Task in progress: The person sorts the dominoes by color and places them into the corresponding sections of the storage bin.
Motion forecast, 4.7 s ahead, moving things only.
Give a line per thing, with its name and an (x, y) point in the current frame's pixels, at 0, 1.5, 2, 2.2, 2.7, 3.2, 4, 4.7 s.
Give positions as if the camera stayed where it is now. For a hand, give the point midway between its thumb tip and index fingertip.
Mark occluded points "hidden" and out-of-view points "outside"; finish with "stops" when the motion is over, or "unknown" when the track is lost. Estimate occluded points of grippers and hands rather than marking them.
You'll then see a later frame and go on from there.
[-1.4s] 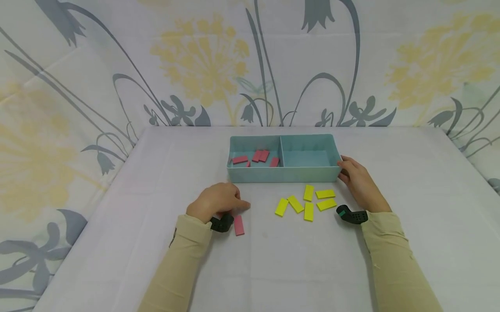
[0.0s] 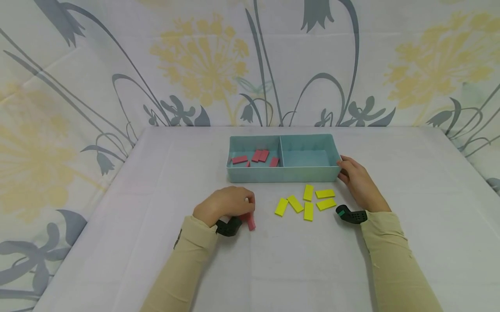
pink domino: (251, 221) (252, 214) (257, 211) (258, 208) (249, 201) (233, 193) (217, 178) (217, 164)
left hand: (253, 209) (257, 205) (258, 203) (259, 203) (252, 196) (236, 187) (218, 171) (216, 163)

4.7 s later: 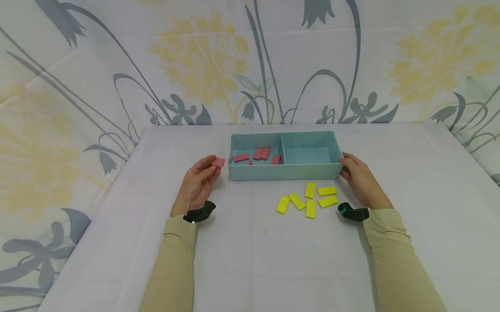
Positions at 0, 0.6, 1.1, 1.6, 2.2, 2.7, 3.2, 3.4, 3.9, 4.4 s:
pink domino: (218, 162) (227, 158) (235, 156) (245, 151) (258, 155) (262, 158) (263, 158) (263, 159) (265, 161) (265, 163)
left hand: (217, 162) (226, 158) (233, 156) (242, 152) (256, 156) (261, 156) stops

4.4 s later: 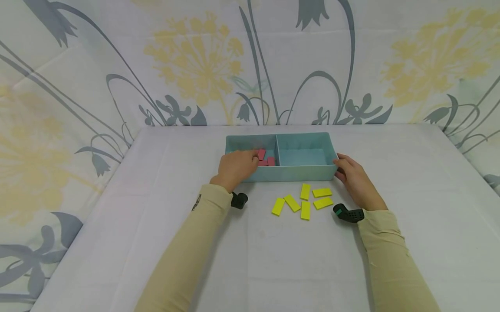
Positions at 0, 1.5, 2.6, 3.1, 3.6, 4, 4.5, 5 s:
left hand: (258, 158) (238, 146) (229, 152) stops

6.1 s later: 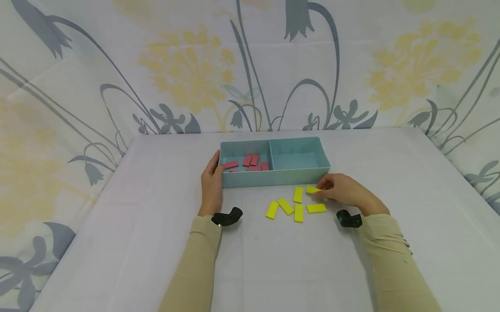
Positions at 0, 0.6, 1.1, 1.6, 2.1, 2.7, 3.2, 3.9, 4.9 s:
yellow domino: (314, 191) (316, 190) (318, 187) (317, 178) (321, 164) (323, 159) (319, 159) (323, 153) (300, 151)
right hand: (317, 192) (319, 186) (321, 182) (321, 175) (328, 161) (330, 157) (324, 158) (328, 151) (303, 150)

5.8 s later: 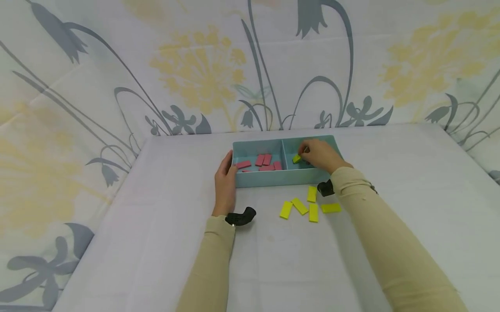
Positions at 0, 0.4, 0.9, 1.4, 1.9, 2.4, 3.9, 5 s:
right hand: (301, 155) (302, 157) (302, 157) (303, 151) (305, 147) (313, 168) (324, 191) (327, 206)

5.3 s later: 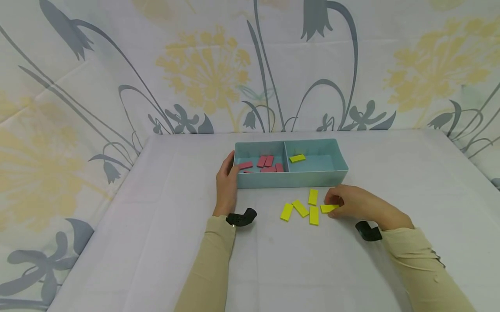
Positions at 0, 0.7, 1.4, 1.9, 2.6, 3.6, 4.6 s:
yellow domino: (330, 208) (331, 203) (336, 189) (338, 177) (341, 167) (327, 156) (315, 157)
right hand: (329, 210) (331, 205) (336, 191) (338, 180) (341, 170) (329, 160) (316, 160)

